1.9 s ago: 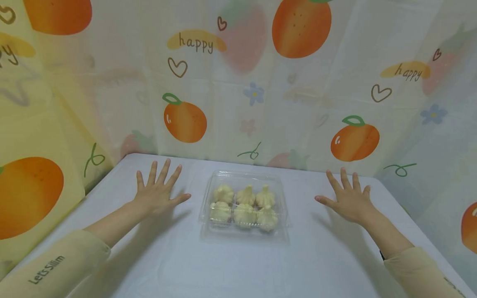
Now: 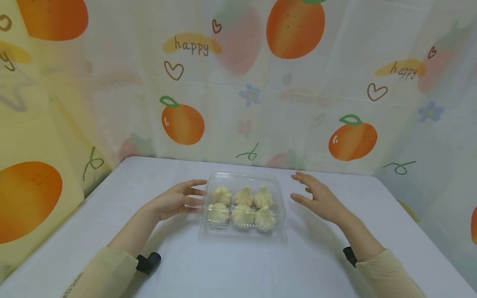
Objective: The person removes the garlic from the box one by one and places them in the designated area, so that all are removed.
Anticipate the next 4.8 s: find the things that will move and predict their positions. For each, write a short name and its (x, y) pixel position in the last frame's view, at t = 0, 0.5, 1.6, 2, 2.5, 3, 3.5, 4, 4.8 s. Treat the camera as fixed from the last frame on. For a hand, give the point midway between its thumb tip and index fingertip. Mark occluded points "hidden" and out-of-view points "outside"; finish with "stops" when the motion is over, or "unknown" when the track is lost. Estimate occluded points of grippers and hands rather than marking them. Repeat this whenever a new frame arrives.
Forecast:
right hand: (287, 185) (282, 191) (275, 208) stops

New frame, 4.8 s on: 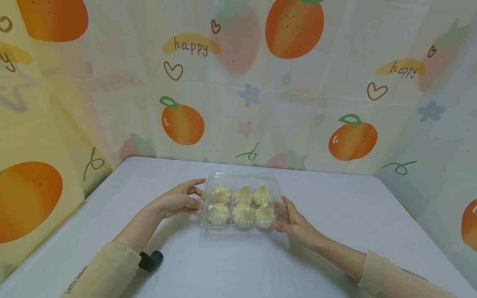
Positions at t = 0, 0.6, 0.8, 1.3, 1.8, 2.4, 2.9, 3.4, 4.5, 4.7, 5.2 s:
right hand: (273, 207) (275, 206) (275, 206) (275, 207) (275, 208) (276, 210) (277, 210) (278, 210) (275, 189) (274, 192) (262, 196)

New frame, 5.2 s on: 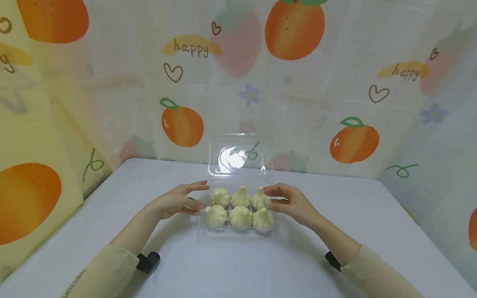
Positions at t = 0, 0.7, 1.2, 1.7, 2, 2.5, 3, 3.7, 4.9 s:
white garlic bulb: (262, 221) (262, 221) (263, 222) (262, 222) (262, 222) (263, 214) (266, 206) (294, 180) (306, 181)
right hand: (262, 199) (256, 212) (256, 215) (254, 216) (254, 215) (258, 206) (262, 198) (290, 172) (304, 172)

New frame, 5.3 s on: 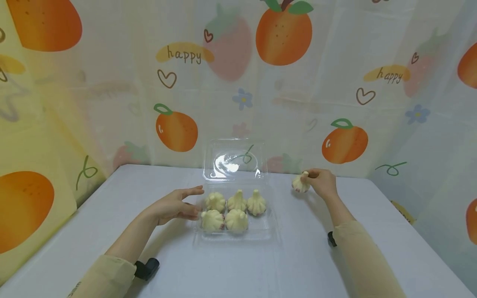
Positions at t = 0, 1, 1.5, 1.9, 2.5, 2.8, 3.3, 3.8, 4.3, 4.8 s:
right hand: (298, 174) (299, 181) (297, 181) (297, 181) (300, 170) (302, 161) (285, 162) (263, 173) (244, 195) (237, 208)

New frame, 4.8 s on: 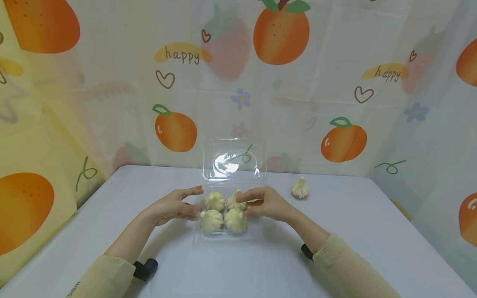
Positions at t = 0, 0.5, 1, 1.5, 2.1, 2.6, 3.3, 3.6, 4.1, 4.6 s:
white garlic bulb: (236, 221) (236, 221) (235, 221) (235, 221) (235, 221) (236, 218) (238, 211) (244, 203) (257, 187) (276, 176)
right hand: (236, 208) (233, 214) (232, 217) (233, 220) (232, 218) (232, 214) (236, 205) (242, 198) (257, 183) (275, 172)

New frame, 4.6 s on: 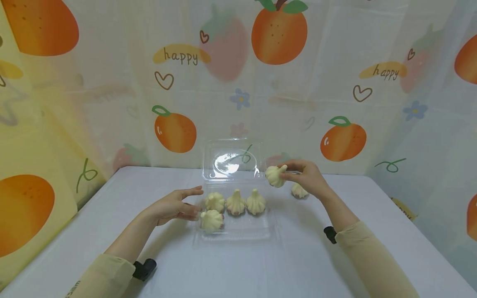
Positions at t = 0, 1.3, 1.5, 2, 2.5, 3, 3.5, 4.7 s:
white garlic bulb: (275, 175) (319, 178) (319, 183) (321, 186) (320, 188) (323, 185) (321, 188) (317, 187)
right hand: (274, 172) (318, 173) (316, 176) (317, 179) (317, 182) (320, 179) (318, 181) (315, 182)

